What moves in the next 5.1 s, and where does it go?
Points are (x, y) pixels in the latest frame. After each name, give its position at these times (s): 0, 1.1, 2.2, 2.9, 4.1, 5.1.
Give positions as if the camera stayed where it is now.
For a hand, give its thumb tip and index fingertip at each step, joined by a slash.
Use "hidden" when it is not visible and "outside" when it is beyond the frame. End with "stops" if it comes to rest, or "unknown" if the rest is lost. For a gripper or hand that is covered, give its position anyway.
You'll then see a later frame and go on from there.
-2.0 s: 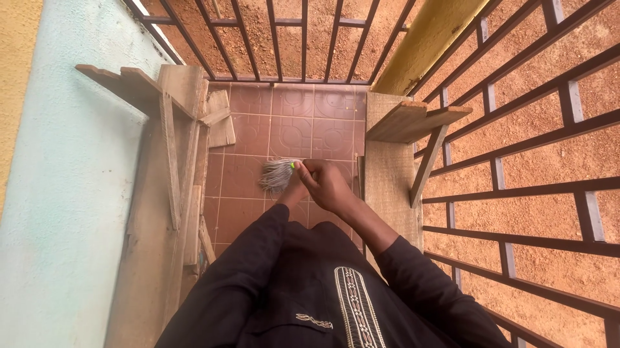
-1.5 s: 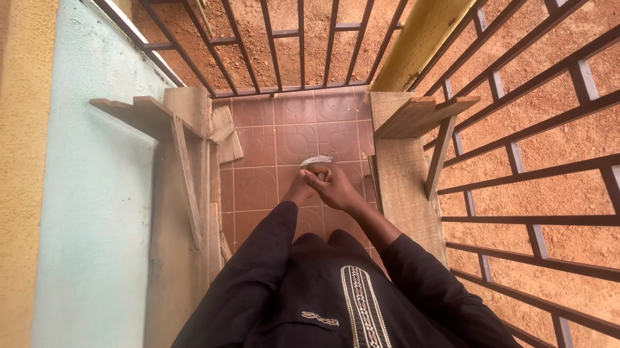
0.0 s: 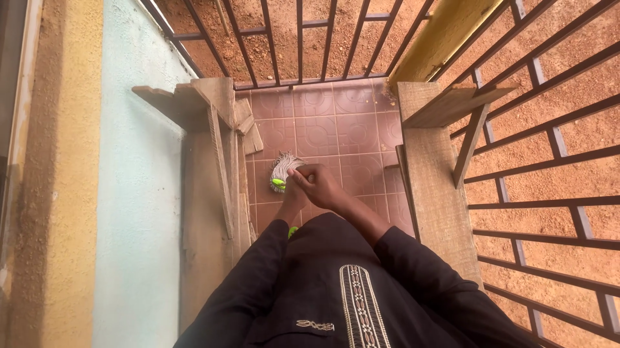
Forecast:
string mop with green cap and wooden handle: (280, 178) (323, 213) (306, 217) (313, 183) (317, 177) (324, 179)
left hand: (314, 173)/(311, 177) (347, 190)/(344, 193) (335, 191)/(329, 193) (339, 191)/(335, 189) (335, 190)/(331, 189) (339, 182)/(337, 185)
right hand: (290, 171)/(307, 182) (365, 193)/(368, 201) (368, 176)/(358, 198) (328, 196)/(336, 210) (314, 199)/(330, 209) (317, 194)/(330, 207)

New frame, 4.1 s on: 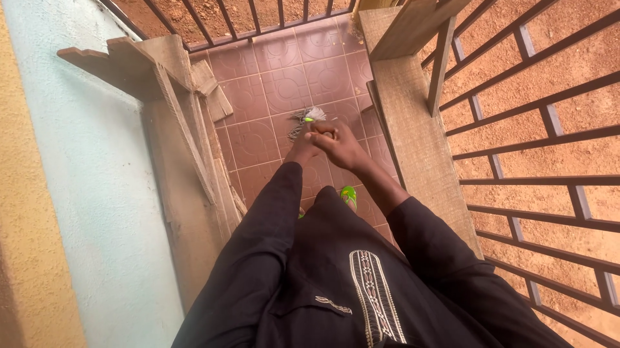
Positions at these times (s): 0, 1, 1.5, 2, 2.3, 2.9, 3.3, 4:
string mop with green cap and wooden handle: (309, 119) (316, 122) (338, 113) (271, 158) (285, 151) (396, 93) (346, 101) (324, 92)
left hand: (330, 134)/(325, 135) (332, 127)/(330, 131) (353, 134)/(347, 132) (319, 133)/(320, 137) (325, 133)/(319, 139) (384, 117)/(381, 115) (358, 107)/(351, 112) (326, 108)/(328, 111)
right hand: (309, 136)/(327, 145) (312, 129)/(327, 142) (343, 126)/(357, 137) (330, 121)/(338, 136) (322, 128)/(336, 140) (362, 131)/(382, 136) (364, 99)/(381, 110) (320, 99)/(328, 106)

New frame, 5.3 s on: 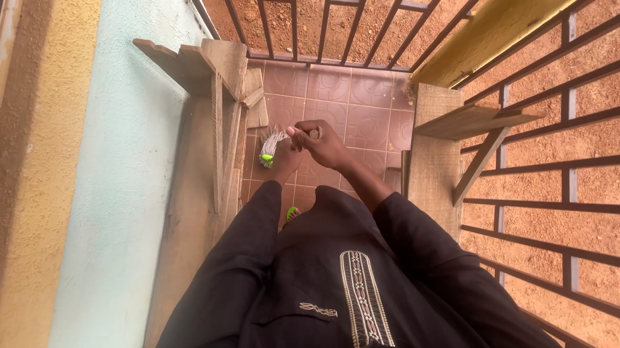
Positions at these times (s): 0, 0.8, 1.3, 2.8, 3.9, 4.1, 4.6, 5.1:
string mop with green cap and wooden handle: (268, 153) (315, 121) (327, 114) (331, 66) (292, 69) (300, 45) (285, 69) (297, 46)
left hand: (306, 144)/(302, 147) (342, 122)/(336, 123) (346, 119)/(336, 131) (350, 90)/(341, 94) (326, 76)/(321, 78) (329, 67)/(323, 71) (324, 77)/(320, 80) (331, 66)/(329, 68)
right hand: (288, 129)/(296, 146) (345, 117)/(350, 128) (351, 137)/(364, 140) (353, 87)/(367, 94) (315, 36)/(323, 58) (315, 42)/(328, 56) (325, 27)/(332, 51) (326, 35)/(331, 51)

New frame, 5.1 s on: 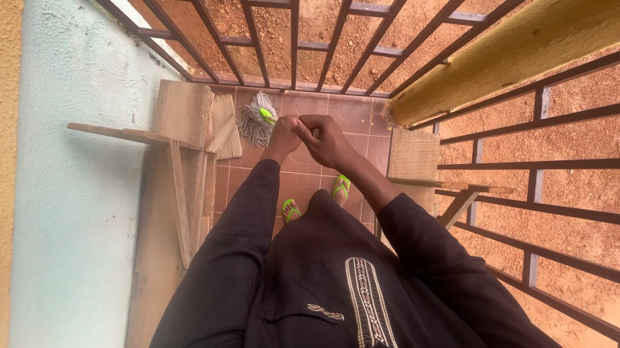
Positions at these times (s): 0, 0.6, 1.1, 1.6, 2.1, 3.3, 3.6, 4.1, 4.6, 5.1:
string mop with green cap and wooden handle: (263, 116) (304, 112) (301, 117) (301, 139) (343, 115) (320, 111) (295, 115) (288, 124) (343, 112) (251, 123)
left hand: (307, 125)/(304, 124) (334, 132)/(325, 133) (337, 121)/(331, 120) (337, 137)/(330, 140) (351, 132)/(352, 131) (344, 132)/(342, 129) (328, 129)/(322, 129) (335, 130)/(330, 133) (342, 137)/(339, 137) (309, 126)/(307, 126)
right hand: (293, 122)/(301, 134) (309, 123)/(318, 132) (319, 110)/(335, 127) (332, 111)/(338, 135) (335, 125)/(345, 138) (322, 120)/(323, 129) (325, 110)/(327, 130) (330, 109)/(332, 132) (319, 116)/(330, 130) (325, 105)/(320, 126)

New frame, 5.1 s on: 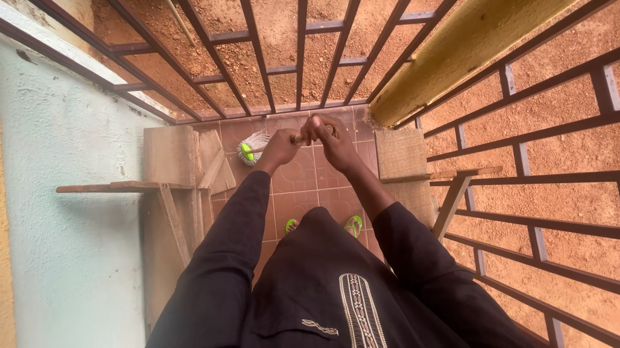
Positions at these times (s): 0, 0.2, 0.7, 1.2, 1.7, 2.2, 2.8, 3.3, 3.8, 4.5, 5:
string mop with green cap and wooden handle: (250, 151) (253, 155) (296, 152) (296, 177) (306, 165) (280, 166) (265, 175) (316, 190) (269, 185) (315, 195) (282, 206)
left hand: (305, 142)/(302, 143) (304, 140)/(301, 143) (329, 153)/(326, 146) (312, 151)/(310, 141) (342, 165)/(338, 154) (317, 162)/(312, 159) (310, 166)/(309, 167) (322, 150)/(323, 155) (308, 160)/(307, 164) (320, 174)/(316, 172) (321, 178)/(317, 183)
right hand: (315, 118)/(315, 139) (302, 113)/(311, 142) (303, 130)/(314, 150) (282, 128)/(295, 147) (314, 141)/(321, 158) (307, 149)/(314, 165) (296, 153)/(304, 172) (287, 151)/(310, 165) (304, 141)/(310, 165) (308, 165)/(316, 184) (329, 163)/(332, 185)

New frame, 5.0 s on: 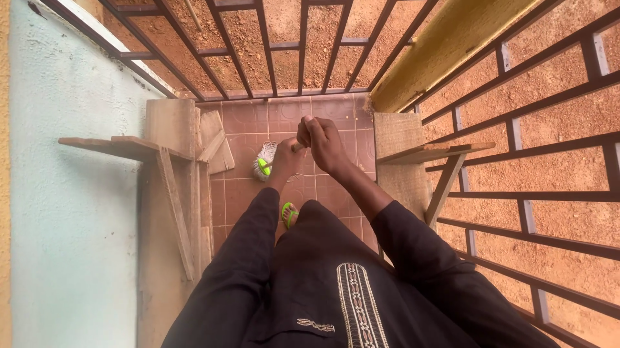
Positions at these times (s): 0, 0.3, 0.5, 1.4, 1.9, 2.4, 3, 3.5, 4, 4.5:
string mop with green cap and wooden handle: (264, 164) (310, 171) (367, 168) (309, 201) (321, 189) (255, 237) (311, 230) (237, 251) (282, 211) (256, 258)
left hand: (307, 145)/(302, 151) (344, 162)/(337, 160) (349, 165)/(346, 169) (344, 181)/(341, 183) (344, 197)/(339, 194) (296, 214)/(298, 209) (319, 200)/(313, 200) (281, 222)/(280, 223) (307, 212)/(297, 217) (286, 232)/(284, 228)
right hand: (308, 115)/(311, 139) (333, 143)/(337, 163) (335, 160)/(348, 174) (356, 179)/(364, 198) (341, 208)/(350, 220) (302, 207)/(314, 226) (305, 210)/(318, 222) (281, 224)/(292, 241) (277, 254)/(291, 260) (268, 245)/(287, 253)

